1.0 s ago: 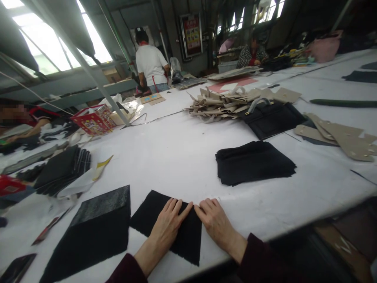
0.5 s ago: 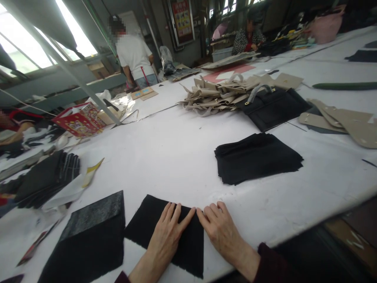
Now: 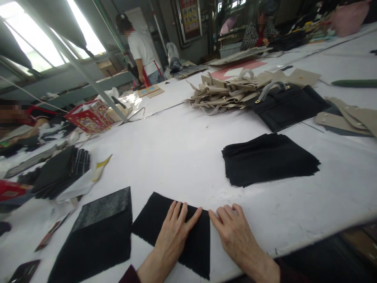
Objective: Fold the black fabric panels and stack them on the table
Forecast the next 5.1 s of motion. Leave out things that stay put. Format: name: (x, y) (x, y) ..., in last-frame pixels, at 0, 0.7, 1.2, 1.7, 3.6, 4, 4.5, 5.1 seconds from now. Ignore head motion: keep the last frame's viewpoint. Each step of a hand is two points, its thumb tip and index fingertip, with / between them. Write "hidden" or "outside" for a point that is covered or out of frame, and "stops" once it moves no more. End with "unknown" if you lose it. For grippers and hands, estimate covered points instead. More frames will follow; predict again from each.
black fabric panel: (175, 230) (176, 230) (177, 223) (206, 213) (257, 162) stops
black fabric panel: (96, 234) (96, 234) (96, 234) (96, 234) (71, 254) (56, 263) outside (103, 258)
left hand: (183, 223)/(202, 208) (173, 225)/(185, 205) (167, 206)/(168, 202) (183, 222)/(189, 214) (115, 228)/(116, 228) (104, 232)/(110, 229) unknown
right hand: (218, 222)/(208, 213) (206, 225)/(194, 210) (208, 216)/(201, 212) (225, 213)/(215, 195) (185, 193)/(185, 187) (119, 228)/(116, 231) (119, 223)/(117, 229) (138, 204)/(145, 216)

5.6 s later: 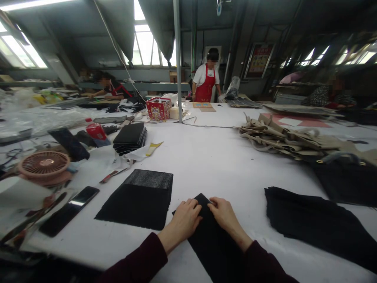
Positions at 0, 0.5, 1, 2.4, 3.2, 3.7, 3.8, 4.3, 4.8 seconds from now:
black fabric panel: (211, 240) (205, 231) (204, 223) (205, 220) (211, 242) (217, 249) (218, 251) (223, 256) (228, 255)
left hand: (199, 216)/(201, 210) (199, 209)/(204, 200) (199, 206)/(205, 197) (198, 203)/(202, 193) (204, 212)/(207, 201) (207, 218)/(212, 207) (209, 220)/(214, 208) (211, 222)/(218, 212) (213, 227)/(225, 219)
right hand: (209, 204)/(207, 203) (209, 207)/(203, 199) (208, 207)/(203, 198) (208, 207)/(203, 200) (217, 217)/(211, 209) (225, 226)/(218, 216) (226, 227)/(218, 217) (231, 231)/(223, 222) (238, 239)/(229, 229)

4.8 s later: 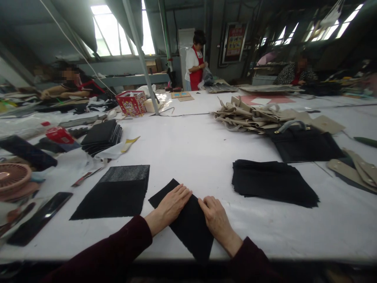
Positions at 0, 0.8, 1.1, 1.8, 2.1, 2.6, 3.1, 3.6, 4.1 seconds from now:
black fabric panel: (186, 218) (187, 217) (187, 217) (188, 217) (188, 216) (187, 216) (184, 216) (197, 215) (266, 208)
left hand: (184, 202)/(194, 193) (187, 204)/(198, 198) (187, 208)/(206, 202) (186, 207)/(210, 205) (186, 207)/(210, 205) (185, 208)/(204, 200) (173, 198)/(189, 190) (187, 199)/(186, 201) (245, 187)/(246, 188)
right hand: (204, 206)/(198, 201) (214, 215)/(207, 207) (216, 218)/(210, 208) (221, 222)/(214, 210) (228, 227)/(221, 217) (209, 216)/(207, 202) (199, 211)/(199, 198) (207, 217)/(207, 202) (281, 196)/(267, 187)

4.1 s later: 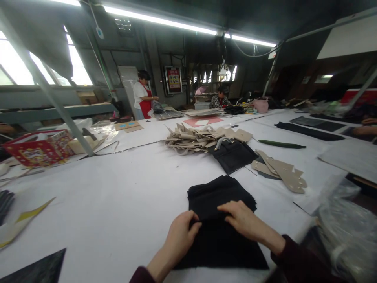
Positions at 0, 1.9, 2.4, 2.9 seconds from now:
black fabric panel: (219, 240) (211, 212) stops
left hand: (196, 224)/(197, 225) outside outside outside

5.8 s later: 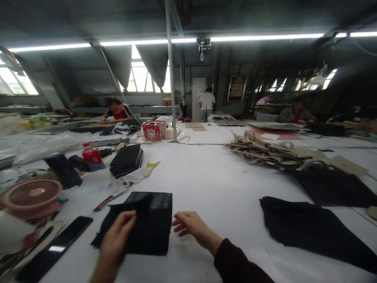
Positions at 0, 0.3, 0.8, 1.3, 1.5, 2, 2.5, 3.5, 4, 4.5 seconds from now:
black fabric panel: (133, 227) (211, 262) (211, 267) (206, 263) (204, 260) (204, 256) (204, 257) (211, 274) (217, 280) (219, 280)
left hand: (154, 217)/(154, 218) (224, 268)/(228, 255) (201, 247)/(206, 238) (196, 233)/(199, 231) (196, 232)/(199, 224) (196, 230)/(200, 219) (195, 230)/(199, 219) (196, 233)/(201, 223) (197, 239)/(205, 227) (201, 243)/(210, 229)
right hand: (179, 213)/(173, 223) (214, 229)/(216, 242) (205, 226)/(202, 224) (204, 229)/(198, 223) (204, 230)/(198, 224) (203, 230)/(196, 222) (203, 230)/(198, 223) (212, 237)/(204, 230) (221, 246)/(213, 237) (229, 252)/(219, 242)

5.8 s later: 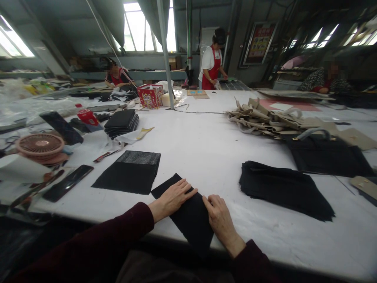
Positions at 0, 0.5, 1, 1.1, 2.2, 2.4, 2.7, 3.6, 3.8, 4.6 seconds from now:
left hand: (187, 197)/(199, 191) (190, 200)/(203, 194) (194, 202)/(208, 196) (194, 202)/(209, 196) (194, 204)/(212, 201) (194, 204)/(212, 200) (191, 204)/(209, 200) (190, 206)/(206, 203) (189, 204)/(204, 195) (190, 204)/(205, 196)
right hand: (209, 205)/(202, 197) (213, 208)/(206, 202) (217, 212)/(210, 205) (218, 212)/(210, 205) (230, 218)/(222, 207) (224, 216)/(218, 207) (220, 215)/(217, 218) (215, 207)/(211, 199) (216, 207)/(210, 205) (211, 204)/(206, 198)

